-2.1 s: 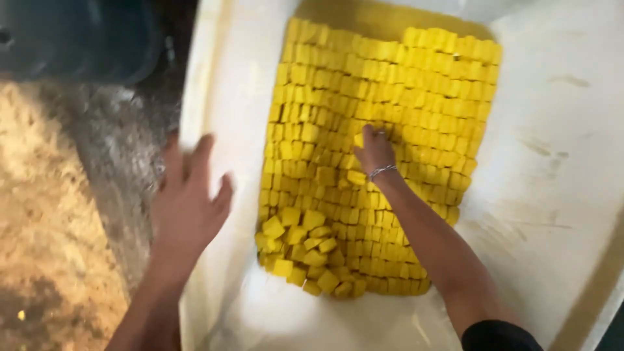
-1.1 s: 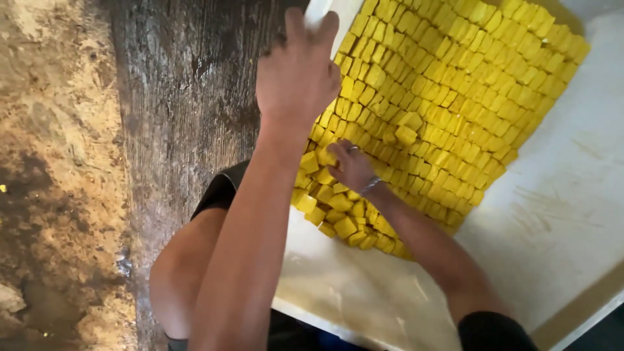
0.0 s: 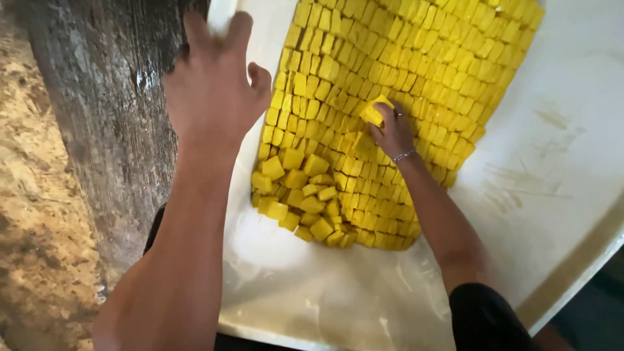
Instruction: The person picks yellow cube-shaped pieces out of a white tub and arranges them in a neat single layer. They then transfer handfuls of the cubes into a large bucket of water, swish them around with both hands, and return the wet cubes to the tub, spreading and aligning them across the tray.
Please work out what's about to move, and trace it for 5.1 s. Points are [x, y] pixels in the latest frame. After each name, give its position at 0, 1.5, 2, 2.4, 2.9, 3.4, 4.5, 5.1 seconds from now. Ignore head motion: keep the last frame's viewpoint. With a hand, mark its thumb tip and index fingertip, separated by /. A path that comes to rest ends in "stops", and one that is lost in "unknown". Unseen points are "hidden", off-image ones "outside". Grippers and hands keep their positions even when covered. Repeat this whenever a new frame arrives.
small yellow tofu scrap: hidden hidden hidden hidden [369, 147] [353, 141] [327, 105] [401, 108]

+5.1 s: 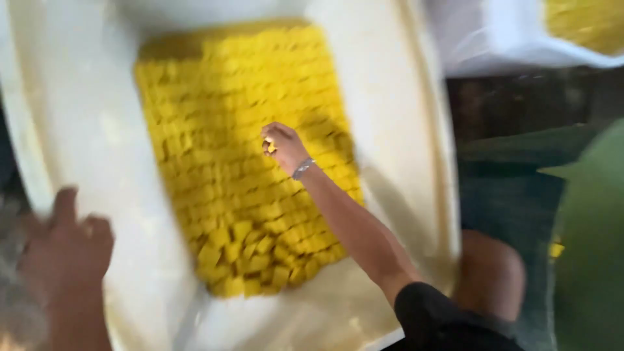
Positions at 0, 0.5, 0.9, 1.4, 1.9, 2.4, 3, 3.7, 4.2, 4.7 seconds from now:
stack of yellow tofu cubes: hidden hidden hidden [270, 232] [293, 224] [271, 248] [279, 239] [283, 232] [259, 250] [234, 269]
right hand: [263, 124]/[262, 129] [564, 13]/[577, 4] [542, 6]/[539, 6] [269, 236]/[270, 226] [288, 235]/[289, 215] [267, 263]/[258, 247] [282, 252]/[274, 229] [285, 248]/[275, 218] [244, 289]/[233, 289] [240, 284]/[229, 246]

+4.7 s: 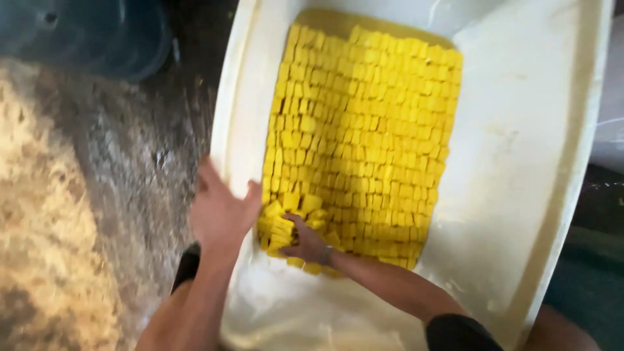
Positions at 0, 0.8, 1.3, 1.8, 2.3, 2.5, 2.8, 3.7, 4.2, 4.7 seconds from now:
stack of yellow tofu cubes: [281, 234] [339, 41] [327, 48] hidden hidden hidden hidden hidden hidden hidden
stack of yellow tofu cubes: hidden hidden hidden hidden [322, 202] [331, 198] [323, 226] [310, 209] [318, 211] [340, 146]
left hand: [253, 183]/[203, 156] [245, 237]/[198, 206] [245, 250]/[196, 218] [254, 189]/[203, 161] [257, 166]/[211, 141] [259, 164]/[212, 139] [255, 162]/[208, 141] [250, 166]/[205, 146] [251, 168]/[207, 150] [258, 197]/[216, 173]
right hand: [281, 249]/[284, 213] [353, 50]/[332, 32] [328, 66]/[325, 31] [315, 157]/[312, 151] [318, 206]/[322, 190] [327, 205]/[334, 190] [322, 225]/[326, 209] [306, 217]/[305, 200] [316, 219]/[315, 201] [335, 152]/[345, 132]

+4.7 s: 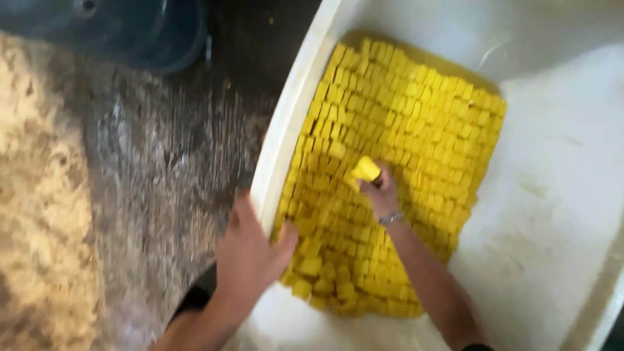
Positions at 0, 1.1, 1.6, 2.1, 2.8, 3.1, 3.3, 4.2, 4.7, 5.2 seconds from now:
stack of yellow tofu cubes: hidden hidden hidden hidden [337, 236] [317, 254] [309, 256] [311, 256] [302, 276] [301, 259]
right hand: [358, 179]/[371, 159] [360, 48]/[364, 44] [363, 50]/[370, 50] [361, 135]/[364, 139] [336, 241]/[338, 224] [313, 263]/[311, 249] [305, 269]/[304, 254] [309, 271]/[313, 247] [306, 289]/[292, 268] [298, 280]/[301, 243]

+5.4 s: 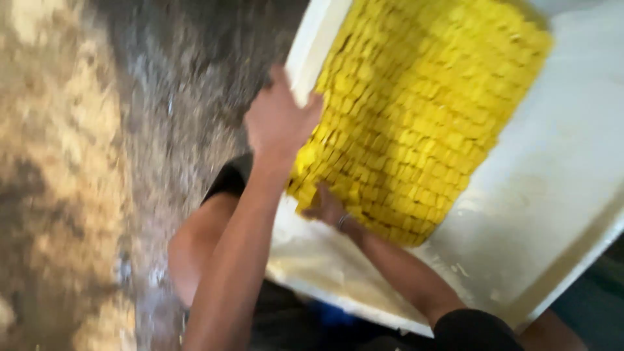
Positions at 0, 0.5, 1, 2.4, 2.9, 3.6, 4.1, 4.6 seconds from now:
stack of yellow tofu cubes: [307, 193] [422, 124] [570, 14] hidden hidden hidden hidden hidden
stack of yellow tofu cubes: hidden hidden hidden hidden hidden hidden [337, 221] [368, 158]
yellow tofu cube: hidden hidden hidden hidden hidden hidden [293, 160] [345, 131]
left hand: [313, 96]/[275, 74] [370, 84]/[371, 45] [517, 52]/[525, 19] [509, 68]/[512, 49] unknown
right hand: [298, 210]/[312, 175] [415, 130]/[433, 108] [550, 37]/[588, 4] unknown

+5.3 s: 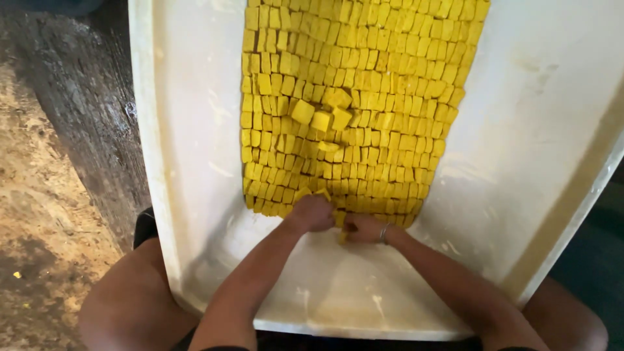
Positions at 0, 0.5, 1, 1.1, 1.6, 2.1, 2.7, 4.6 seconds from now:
stack of yellow tofu cubes: [338, 109] [340, 112] [343, 107] [343, 105] [333, 125] [313, 120] [323, 107] hidden
yellow tofu cube: [322, 196] [306, 148] [302, 153] [299, 152] [293, 156] [283, 150] [294, 130] hidden
left hand: [331, 217]/[327, 212] [308, 149]/[301, 138] [300, 158]/[296, 144] [299, 154]/[294, 141] [291, 157]/[286, 146] [283, 150]/[281, 139] [276, 118]/[291, 116] unknown
right hand: [346, 236]/[350, 228] [335, 133]/[338, 122] [334, 111]/[343, 93] [334, 111]/[342, 91] [337, 134]/[328, 122] [314, 135]/[311, 115] [308, 119]/[331, 84] unknown

